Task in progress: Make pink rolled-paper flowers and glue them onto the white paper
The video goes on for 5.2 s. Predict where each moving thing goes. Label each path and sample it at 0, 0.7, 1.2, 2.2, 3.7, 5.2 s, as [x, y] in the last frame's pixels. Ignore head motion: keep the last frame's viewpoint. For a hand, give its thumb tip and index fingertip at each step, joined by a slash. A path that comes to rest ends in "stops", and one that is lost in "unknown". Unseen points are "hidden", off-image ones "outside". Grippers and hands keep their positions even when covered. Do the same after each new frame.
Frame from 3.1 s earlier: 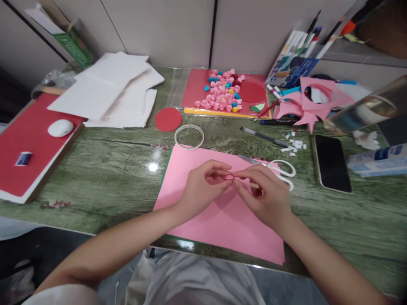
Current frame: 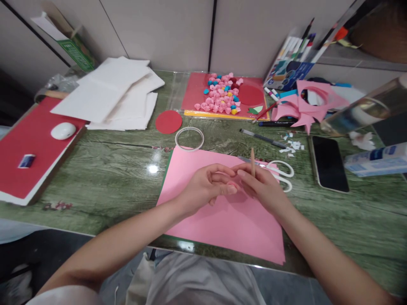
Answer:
pink rolled-paper flower: [231, 183] [226, 173] [230, 182] [229, 180] [231, 178] [224, 92]
left hand: [238, 187]/[233, 176] [230, 177]/[231, 169] [237, 188]/[230, 177] [236, 186]/[233, 176] [234, 185]/[231, 176] [224, 92]/[224, 92]

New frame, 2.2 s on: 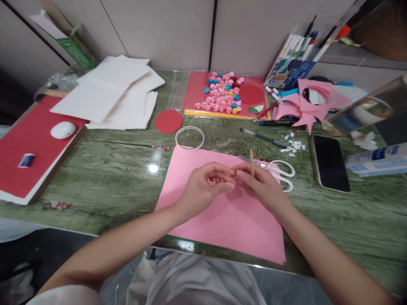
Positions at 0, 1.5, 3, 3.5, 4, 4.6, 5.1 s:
pink rolled-paper flower: [230, 180] [232, 178] [225, 91] hidden hidden hidden hidden
thin wooden stick: [252, 163] [251, 163] hidden [324, 163] [313, 165] [314, 176] [279, 166]
small white paper sheet: [142, 87] [142, 87] [142, 87] [135, 87] [139, 84] [140, 27] [228, 193]
left hand: [237, 186]/[233, 176] [234, 185]/[232, 176] [225, 91]/[225, 91] [122, 85]/[109, 69] [124, 83]/[121, 81] [95, 70]/[93, 46] [210, 230]/[218, 230]

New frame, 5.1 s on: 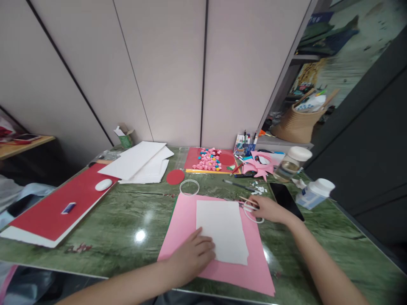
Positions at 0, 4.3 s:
small white paper sheet: [221, 230] [235, 223]
white-handled scissors: [248, 208] [223, 186]
left hand: [208, 257]/[214, 256] [188, 247]/[196, 245]
right hand: [256, 212]/[254, 209] outside/[267, 296]

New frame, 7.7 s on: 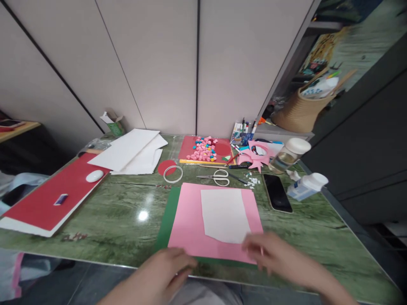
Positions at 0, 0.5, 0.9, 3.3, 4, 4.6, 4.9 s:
small white paper sheet: [225, 214] [218, 217] [216, 218] [216, 212] [216, 212] [211, 212] [209, 213]
stack of pink paper sheets: [216, 220] [214, 222] [212, 224] [210, 218] stops
black gel pen: [236, 178] [234, 177] [234, 175] [256, 210] [249, 204] [237, 206] [253, 204]
left hand: [191, 263]/[201, 262] [227, 235]/[234, 213] [226, 233]/[232, 213] [169, 226]/[173, 216] [175, 254]/[178, 232] [187, 246]/[190, 225] [187, 225]/[189, 203]
right hand: [248, 251]/[247, 256] [240, 180]/[240, 178] [239, 177]/[241, 177] [251, 218]/[249, 214] [244, 208]/[241, 200] [235, 211]/[232, 209] [242, 198]/[232, 195]

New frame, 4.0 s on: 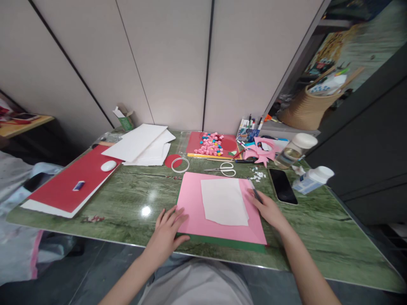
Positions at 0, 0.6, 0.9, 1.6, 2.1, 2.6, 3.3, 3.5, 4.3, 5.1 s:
black gel pen: [256, 194] [244, 195] [262, 191] [241, 177] [253, 175] [249, 175] [240, 179] [238, 180] [231, 180] [234, 177]
left hand: [186, 236]/[189, 217] [198, 230]/[200, 211] [199, 209]/[201, 190] [230, 187]/[222, 198] [229, 196]/[228, 195] [229, 192]/[233, 192] [228, 189]/[228, 192] [227, 190]/[225, 193] [225, 189]/[223, 193] [225, 187]/[221, 182]
right hand: [251, 198]/[248, 191] [243, 200]/[239, 199] [251, 185]/[241, 184] [225, 180]/[232, 190] [238, 172]/[241, 182] [238, 171]/[238, 178] [235, 175]/[238, 174] [229, 177]/[235, 177] [233, 185]/[233, 174] [230, 184]/[226, 178]

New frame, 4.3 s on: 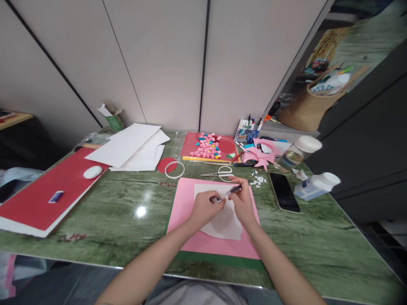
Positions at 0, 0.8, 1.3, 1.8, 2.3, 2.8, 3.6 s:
left hand: [224, 200]/[221, 204] [225, 198]/[220, 191] [225, 201]/[223, 202] [224, 200]/[220, 205] [224, 200]/[221, 205] [223, 195]/[222, 199] [220, 199]/[214, 200]
right hand: [232, 196]/[233, 183] [229, 195]/[225, 189] [229, 194]/[228, 190] [229, 194]/[227, 189] [229, 194]/[227, 187] [237, 184]/[237, 175] [235, 184]/[235, 176]

